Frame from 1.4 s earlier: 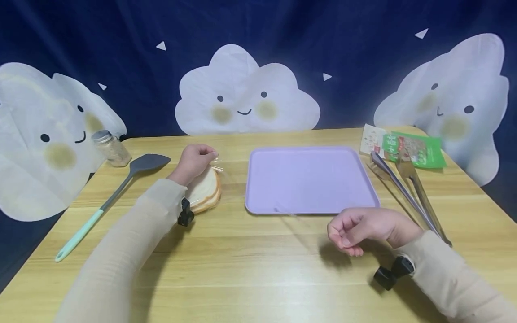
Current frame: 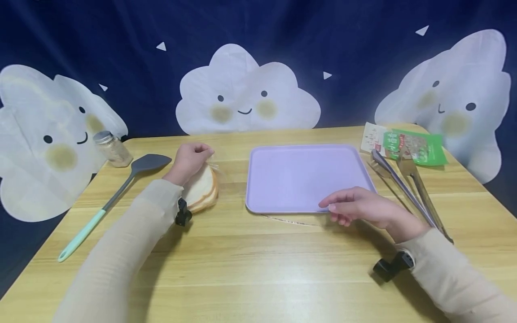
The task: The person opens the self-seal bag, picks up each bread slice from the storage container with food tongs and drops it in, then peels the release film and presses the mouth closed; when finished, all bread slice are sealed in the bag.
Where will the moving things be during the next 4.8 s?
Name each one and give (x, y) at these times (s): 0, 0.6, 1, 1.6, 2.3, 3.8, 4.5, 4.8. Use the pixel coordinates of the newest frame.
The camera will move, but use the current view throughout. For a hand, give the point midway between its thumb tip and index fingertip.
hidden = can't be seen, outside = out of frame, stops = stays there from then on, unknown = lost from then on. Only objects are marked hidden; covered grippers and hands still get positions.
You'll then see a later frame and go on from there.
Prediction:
clear self-seal bag with bread slices: (202, 188) (194, 173) (197, 166) (221, 147) (230, 151) (270, 153) (278, 157) (276, 157)
left hand: (210, 151) (194, 130) (193, 117) (200, 103) (206, 91) (230, 113) (215, 111) (229, 116)
right hand: (325, 210) (310, 211) (303, 210) (277, 167) (284, 153) (312, 116) (332, 106) (325, 110)

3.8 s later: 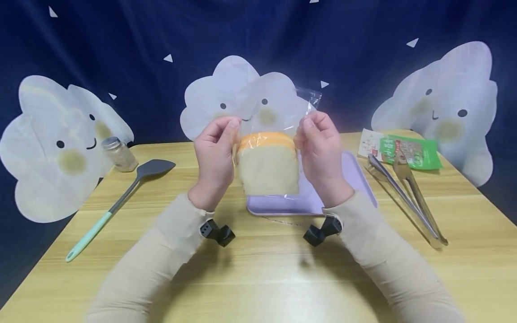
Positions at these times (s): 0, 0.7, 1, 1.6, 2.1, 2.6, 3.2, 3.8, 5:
clear self-seal bag with bread slices: (269, 154) (276, 158) (275, 158) (273, 158) (281, 156) (274, 158) (274, 163) (276, 171) (283, 182)
left hand: (233, 117) (219, 115) (232, 120) (231, 116) (222, 116) (226, 119) (226, 128) (225, 133) (224, 148)
right hand: (308, 120) (326, 111) (320, 114) (318, 112) (330, 112) (323, 120) (326, 123) (329, 125) (344, 134)

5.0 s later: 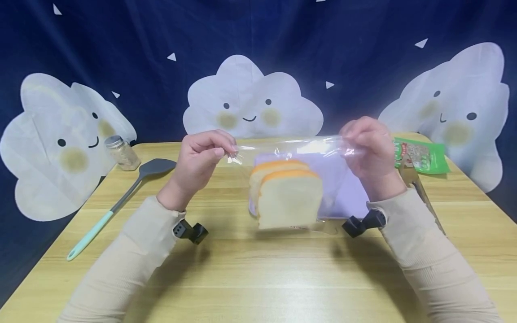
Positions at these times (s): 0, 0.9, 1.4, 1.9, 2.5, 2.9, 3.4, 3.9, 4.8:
clear self-seal bag with bread slices: (288, 186) (283, 183) (273, 184) (272, 185) (268, 185) (266, 183) (266, 183) (270, 181) (228, 172)
left hand: (228, 150) (230, 153) (248, 141) (257, 142) (252, 144) (243, 143) (232, 143) (226, 144) (172, 133)
right hand: (352, 137) (341, 143) (329, 138) (266, 150) (278, 163) (296, 167) (311, 168) (320, 158) (267, 136)

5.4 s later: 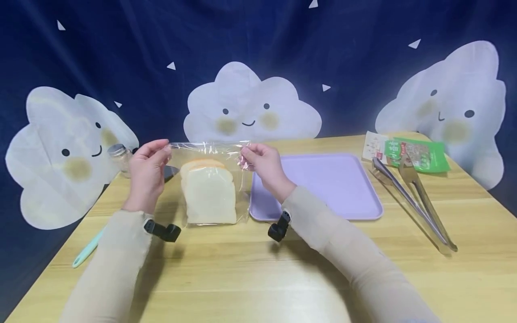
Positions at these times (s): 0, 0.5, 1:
clear self-seal bag with bread slices: (210, 186) (218, 192) (221, 194)
left hand: (165, 144) (189, 152) (197, 165)
right hand: (239, 151) (248, 159) (251, 168)

